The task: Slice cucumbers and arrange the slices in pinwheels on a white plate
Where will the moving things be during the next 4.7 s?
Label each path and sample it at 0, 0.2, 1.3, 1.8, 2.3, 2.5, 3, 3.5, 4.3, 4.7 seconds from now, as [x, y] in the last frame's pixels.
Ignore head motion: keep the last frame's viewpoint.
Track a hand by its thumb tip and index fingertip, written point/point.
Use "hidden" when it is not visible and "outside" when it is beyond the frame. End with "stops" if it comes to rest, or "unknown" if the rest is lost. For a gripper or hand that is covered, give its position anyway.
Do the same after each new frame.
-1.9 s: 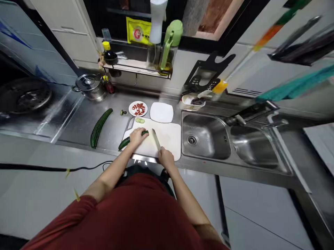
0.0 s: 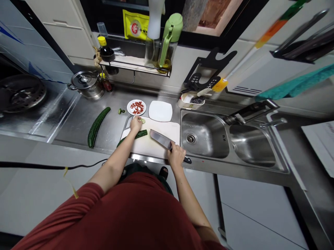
cleaver with black handle: [165, 142] [166, 143] [165, 142] [162, 141] [160, 136] [159, 135] [157, 135] [152, 135] stops
left hand: [141, 122]/[141, 119] [141, 121]/[141, 118] [135, 120]/[135, 118] [141, 130]/[141, 129] [143, 132]/[142, 131] [143, 132]/[142, 131] [143, 132]/[143, 131] [146, 133]/[146, 131] stops
right hand: [170, 150]/[172, 142] [170, 150]/[172, 142] [170, 149]/[171, 142] [166, 146]/[167, 140] [162, 142]/[161, 140] [161, 142]/[160, 140] [157, 140]/[156, 142] [153, 141]/[154, 141] stops

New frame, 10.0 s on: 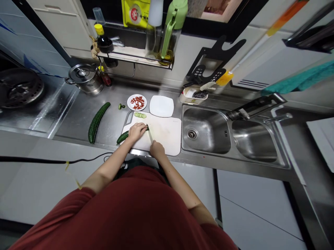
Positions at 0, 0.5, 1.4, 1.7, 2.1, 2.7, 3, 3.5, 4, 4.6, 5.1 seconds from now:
cleaver with black handle: [151, 137] [149, 133] [149, 132] [150, 134] [151, 138] [159, 137] [159, 136] [159, 140] [164, 139] stops
thin cucumber slice: hidden hidden hidden hidden hidden [155, 129] [155, 128] [150, 129] [148, 123] [146, 116] [146, 116]
left hand: [146, 128]/[147, 128] [146, 128]/[147, 128] [146, 129]/[147, 128] [146, 129]/[148, 128] [147, 129]/[148, 128] [146, 130]/[147, 127] [145, 130]/[146, 127] [151, 131]/[152, 126] [146, 122]/[146, 121] [142, 116]/[144, 114] [143, 116]/[145, 115]
right hand: [153, 145]/[153, 145] [152, 140]/[151, 140] [152, 141]/[151, 140] [153, 141]/[151, 141] [154, 146]/[153, 146] [163, 144]/[165, 136] [161, 144]/[165, 135] [162, 146]/[162, 135] [168, 147]/[169, 138] [167, 145]/[170, 138] unknown

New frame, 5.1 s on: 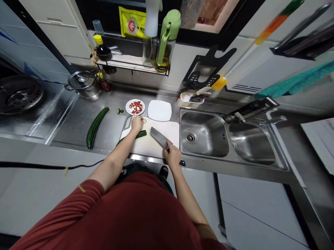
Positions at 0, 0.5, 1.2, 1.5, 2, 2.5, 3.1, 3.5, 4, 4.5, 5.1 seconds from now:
cleaver with black handle: [164, 141] [164, 141] [158, 136] [155, 134] [150, 134] [151, 133] [150, 134] [151, 138] [149, 135] [149, 136] [148, 134]
left hand: [141, 120]/[143, 120] [140, 120]/[141, 117] [136, 129]/[137, 127] [142, 132]/[141, 130] [145, 136]/[144, 130] [146, 132]/[146, 130] stops

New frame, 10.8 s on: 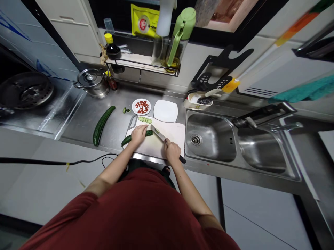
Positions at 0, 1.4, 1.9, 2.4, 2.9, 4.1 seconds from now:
cleaver with black handle: [162, 138] [169, 142] [169, 142] [169, 142] [169, 142] [161, 137]
thin cucumber slice: [157, 131] [152, 123] stops
left hand: [146, 128]/[148, 126] [149, 123]/[150, 121] [148, 122]/[150, 119] [149, 122]/[151, 121] [149, 121]/[151, 121] [150, 134]/[150, 132]
right hand: [166, 144]/[166, 140] [173, 149]/[175, 142] [173, 150]/[175, 142] [173, 150]/[175, 143] [173, 151]/[175, 143] [162, 144]/[161, 145]

